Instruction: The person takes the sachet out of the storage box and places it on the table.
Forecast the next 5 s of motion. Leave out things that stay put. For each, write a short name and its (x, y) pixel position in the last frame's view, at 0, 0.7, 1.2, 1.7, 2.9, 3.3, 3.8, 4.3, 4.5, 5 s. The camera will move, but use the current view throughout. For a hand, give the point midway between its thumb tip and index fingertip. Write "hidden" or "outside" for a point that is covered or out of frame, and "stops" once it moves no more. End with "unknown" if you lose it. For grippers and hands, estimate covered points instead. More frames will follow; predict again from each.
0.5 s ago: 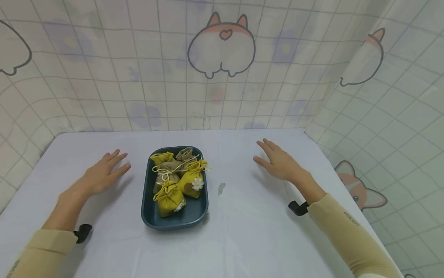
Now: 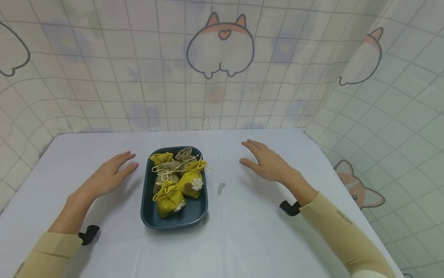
yellow sachet with white flower: (191, 182) (191, 182) (191, 182) (191, 182) (191, 186) (191, 187) (189, 186) (190, 181) (191, 179) (200, 168)
left hand: (140, 158) (149, 163) (153, 167) stops
right hand: (240, 151) (224, 157) (211, 162) (203, 163) (194, 173) (193, 176) (191, 174) (189, 170) (191, 166) (202, 155)

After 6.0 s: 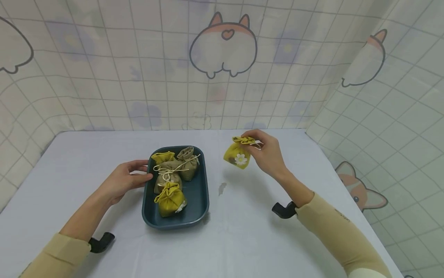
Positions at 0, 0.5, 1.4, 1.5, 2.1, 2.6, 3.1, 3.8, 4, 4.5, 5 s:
yellow sachet with white flower: (238, 154) (246, 151) (249, 159) (249, 159) (248, 160) (251, 157) stops
right hand: (241, 142) (248, 140) (251, 147) (251, 148) (250, 145) (240, 144) (216, 157) (186, 182) (180, 186) (172, 190) (170, 192)

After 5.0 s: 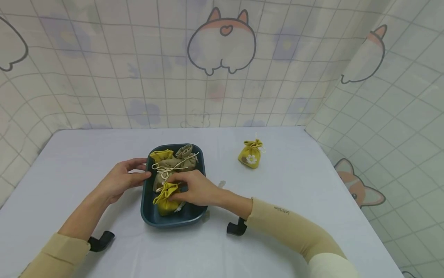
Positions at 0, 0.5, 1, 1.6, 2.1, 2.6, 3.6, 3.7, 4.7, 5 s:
yellow sachet with white flower: (168, 200) (170, 201) (171, 196) (185, 182) (209, 167) (231, 163) (242, 165) stops
right hand: (169, 191) (172, 190) (174, 184) (189, 171) (214, 157) (235, 155) (246, 156) (246, 156) (235, 149) (225, 146)

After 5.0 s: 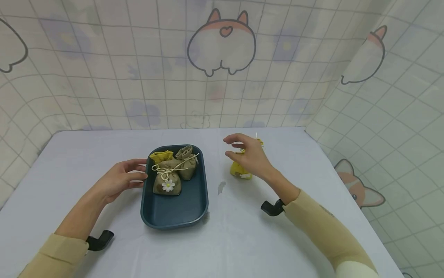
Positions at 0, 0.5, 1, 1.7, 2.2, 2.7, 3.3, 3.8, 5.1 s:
brown sachet with cream drawstring: (187, 164) (187, 164) (187, 164) (186, 165) (187, 165) (190, 162) (197, 160) (215, 161) (266, 162)
right hand: (225, 147) (208, 147) (194, 149) (185, 155) (186, 153) (189, 149) (197, 145) (215, 146) (271, 148)

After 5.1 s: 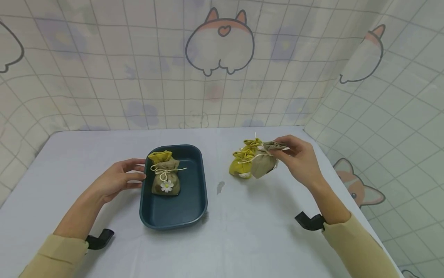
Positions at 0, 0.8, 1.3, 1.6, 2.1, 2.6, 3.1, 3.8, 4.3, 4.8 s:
right hand: (269, 148) (264, 157) (262, 156) (259, 153) (244, 149) (218, 151) (194, 158) (180, 160) (176, 164) (172, 169)

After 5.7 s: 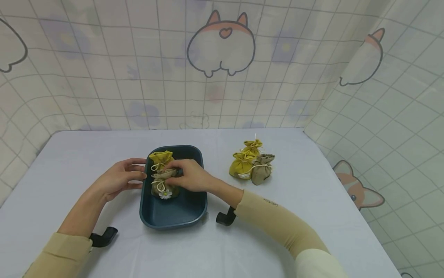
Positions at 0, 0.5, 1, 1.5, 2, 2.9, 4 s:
brown sachet with white flower: (165, 185) (167, 183) (173, 179) (189, 175) (206, 171) (234, 174) (246, 184)
right hand: (166, 175) (167, 173) (173, 169) (191, 164) (210, 160) (237, 164) (250, 171)

